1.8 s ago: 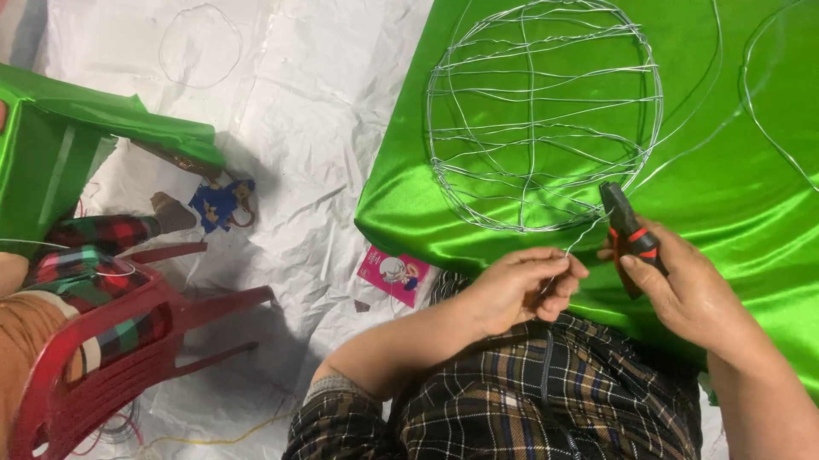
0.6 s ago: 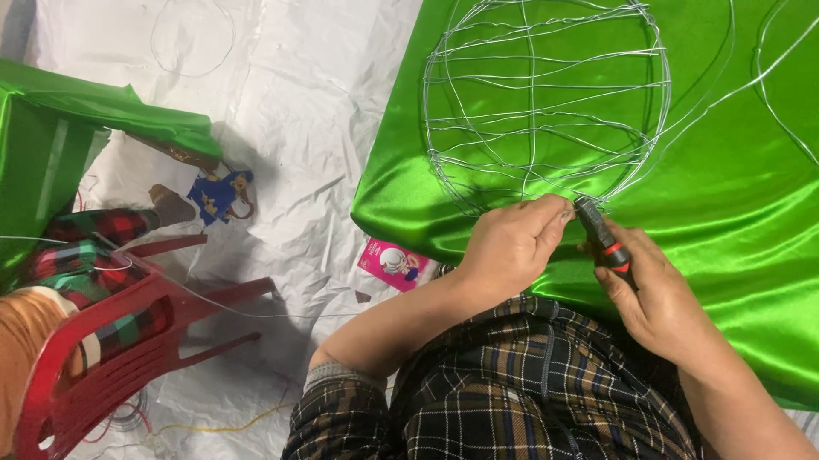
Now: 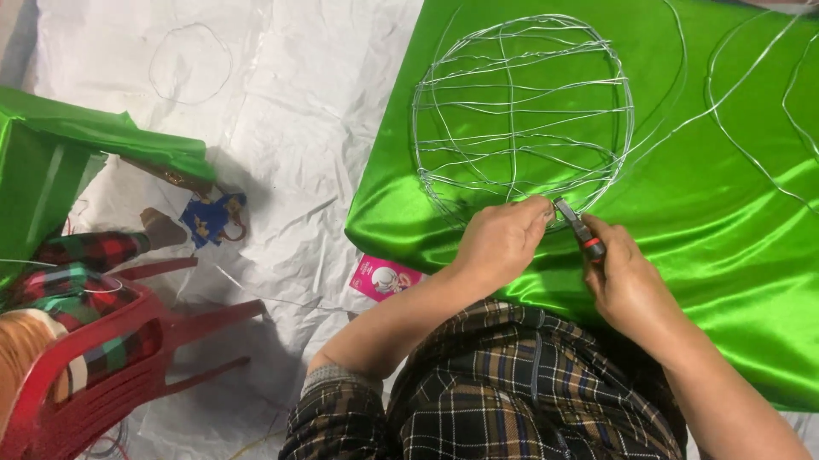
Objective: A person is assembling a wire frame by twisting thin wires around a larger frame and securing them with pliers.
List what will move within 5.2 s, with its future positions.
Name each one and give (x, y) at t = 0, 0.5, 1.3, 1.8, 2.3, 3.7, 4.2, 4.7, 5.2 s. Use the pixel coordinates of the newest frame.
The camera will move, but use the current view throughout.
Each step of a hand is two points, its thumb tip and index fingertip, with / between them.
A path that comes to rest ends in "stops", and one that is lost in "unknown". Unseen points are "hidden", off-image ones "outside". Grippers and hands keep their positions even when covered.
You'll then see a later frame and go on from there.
red and black pliers: (584, 234) (593, 232) (592, 235) (626, 230) (637, 232) (697, 205) (644, 229) (610, 247) (596, 246)
long thin silver wire: (595, 189) (597, 183) (601, 191) (619, 190) (625, 192) (634, 186) (622, 188) (612, 194) (601, 198)
left hand: (546, 217)/(546, 225) (551, 212)/(556, 211) (562, 208)/(559, 213) (566, 214)/(582, 195) (574, 226)/(598, 205) (549, 216)/(562, 217) (547, 221)/(558, 219) (550, 220)/(561, 218) (523, 226)/(563, 208)
right hand: (587, 271)/(588, 220) (590, 262)/(585, 220) (591, 263)/(592, 225) (623, 260)/(621, 218) (638, 261)/(636, 214) (681, 232)/(682, 200) (639, 254)/(629, 231) (609, 274)/(595, 244) (596, 276)/(587, 249)

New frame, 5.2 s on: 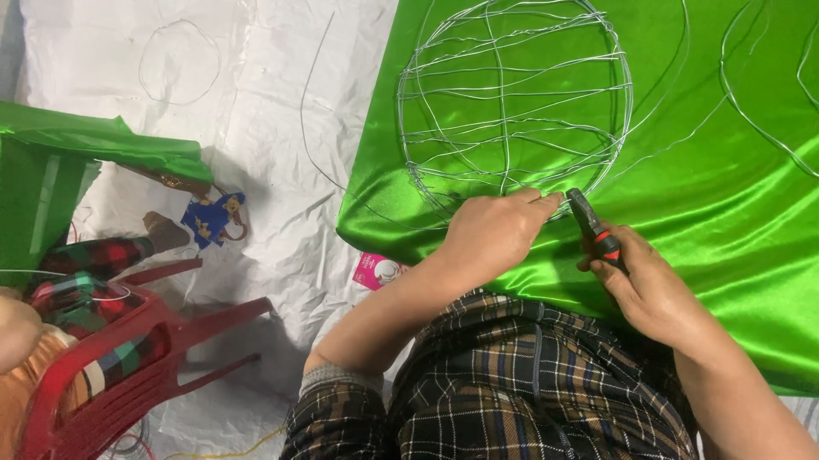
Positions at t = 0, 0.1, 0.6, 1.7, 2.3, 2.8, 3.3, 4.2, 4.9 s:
red and black pliers: (598, 234) (596, 233) (642, 208) (624, 248) (602, 231) (597, 233) (592, 239) (592, 238) (589, 232)
long thin silver wire: (601, 183) (600, 182) (627, 167) (603, 180) (582, 181) (564, 193) stops
left hand: (520, 217)/(561, 196) (513, 221)/(563, 193) (515, 203)/(545, 186) (479, 198)/(473, 206) (472, 206)/(463, 211) (451, 212)/(451, 238) (456, 216)/(451, 242) (454, 215)/(455, 239) (459, 215)/(462, 246)
right hand: (599, 265)/(589, 236) (600, 264)/(591, 235) (641, 238)/(639, 217) (627, 274)/(614, 238) (608, 255)/(594, 223) (600, 258)/(588, 232) (599, 260)/(578, 243) stops

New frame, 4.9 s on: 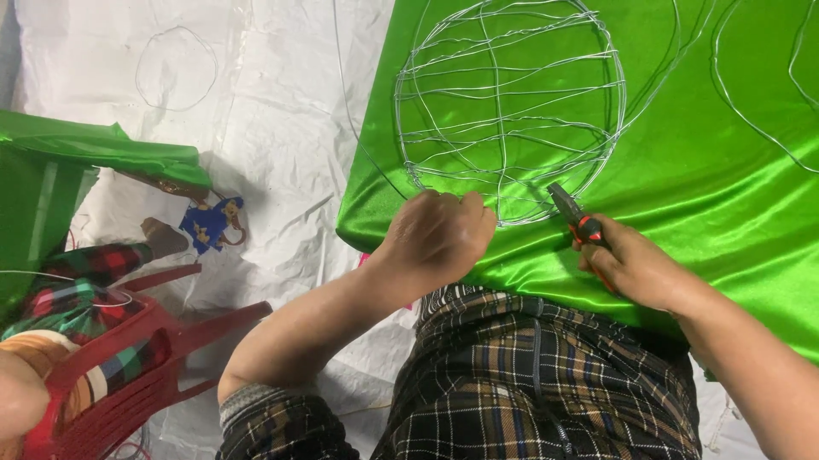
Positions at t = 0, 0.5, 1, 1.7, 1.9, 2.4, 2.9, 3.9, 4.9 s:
red and black pliers: (582, 227) (587, 222) (593, 209) (596, 212) (607, 211) (633, 187) (590, 224) (627, 175) (574, 242)
long thin silver wire: (553, 188) (562, 174) (569, 159) (574, 164) (576, 162) (595, 177) (596, 156) (610, 138) (545, 225)
left hand: (454, 213)/(457, 243) (463, 197)/(453, 228) (465, 184)/(458, 200) (464, 213)/(481, 187) (461, 223)/(480, 188) (491, 233)/(495, 226) (497, 214)/(511, 202) (485, 193)/(479, 197) (418, 301)/(404, 313)
right hand: (590, 252)/(574, 244) (587, 240)/(576, 232) (595, 231)/(580, 225) (592, 230)/(573, 215) (599, 237)/(576, 214) (626, 215)/(599, 167) (587, 260)/(570, 216) (615, 207)/(605, 181) (583, 272)/(565, 241)

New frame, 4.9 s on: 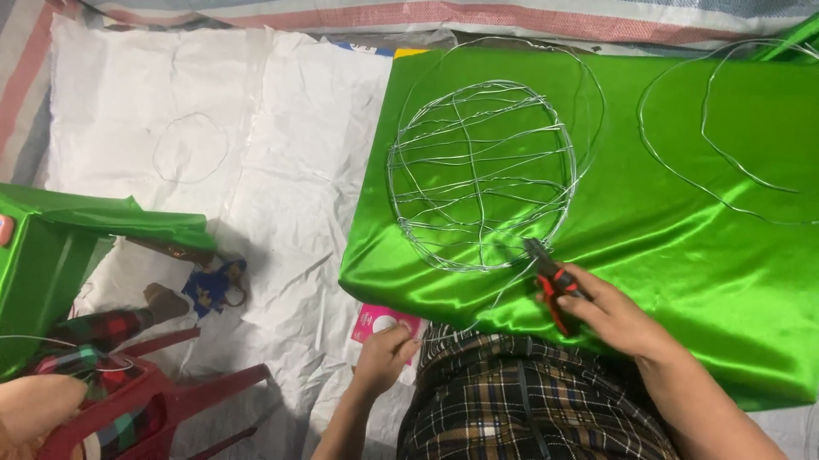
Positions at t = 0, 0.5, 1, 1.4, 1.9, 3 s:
red and black pliers: (554, 280) (529, 287) (522, 291) (522, 291) (522, 291) (523, 300)
long thin silver wire: (527, 266) (519, 279) (490, 284) (492, 281) (492, 281) (489, 268)
loose silver wire loop: (740, 132) (740, 132) (740, 132) (748, 153) (695, 205) (672, 213)
left hand: (417, 344)/(404, 356) (384, 361)/(373, 370) (368, 363)/(362, 355) (376, 334)/(365, 323) (426, 282)/(427, 274) (463, 318)/(472, 303)
right hand: (563, 305)/(545, 279) (552, 291)/(534, 276) (695, 197)/(739, 146) (687, 226)/(707, 210) (780, 243)/(770, 241) (533, 324)/(528, 273)

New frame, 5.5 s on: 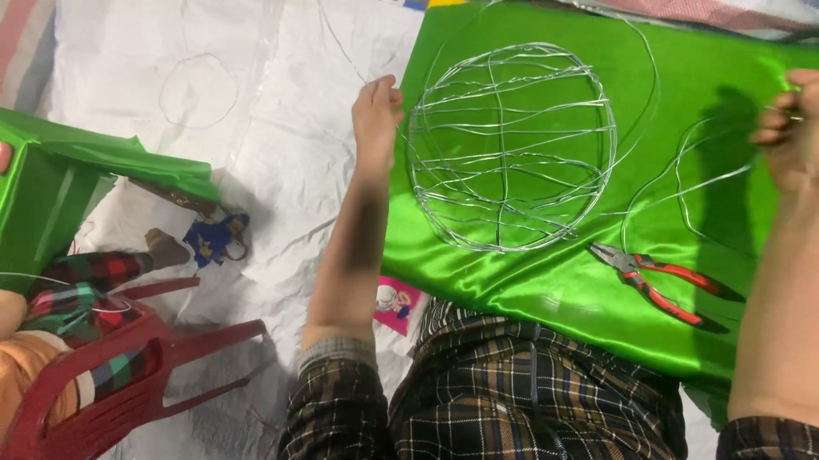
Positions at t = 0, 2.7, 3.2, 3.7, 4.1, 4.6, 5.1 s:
long thin silver wire: (429, 204) (459, 311) (450, 294) (554, 229) (555, 234) (495, 257) (584, 230)
left hand: (384, 83)/(395, 78) (398, 110)/(426, 112) (445, 135)/(450, 147) (452, 149)/(446, 138) (469, 152)/(456, 174) (441, 184)/(441, 199) (466, 190)/(448, 217)

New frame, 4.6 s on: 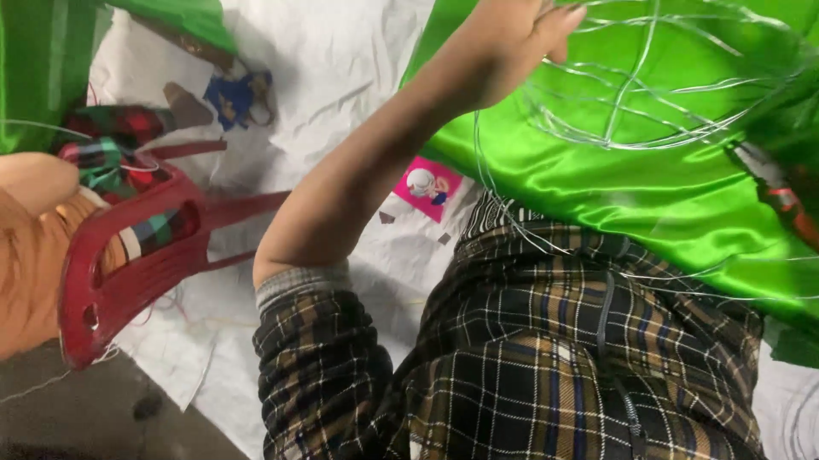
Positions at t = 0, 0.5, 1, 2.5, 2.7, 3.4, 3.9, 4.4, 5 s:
long thin silver wire: (614, 147) (749, 124) (766, 136) (787, 91) (737, 68) (719, 91) (703, 135) (786, 143) (796, 170)
left hand: (576, 16)/(560, 47) (603, 35)/(557, 79) (632, 38)/(615, 43) outside outside outside/(529, 14) (517, 33)/(522, 69) (646, 31)/(620, 64) (683, 63)/(635, 93)

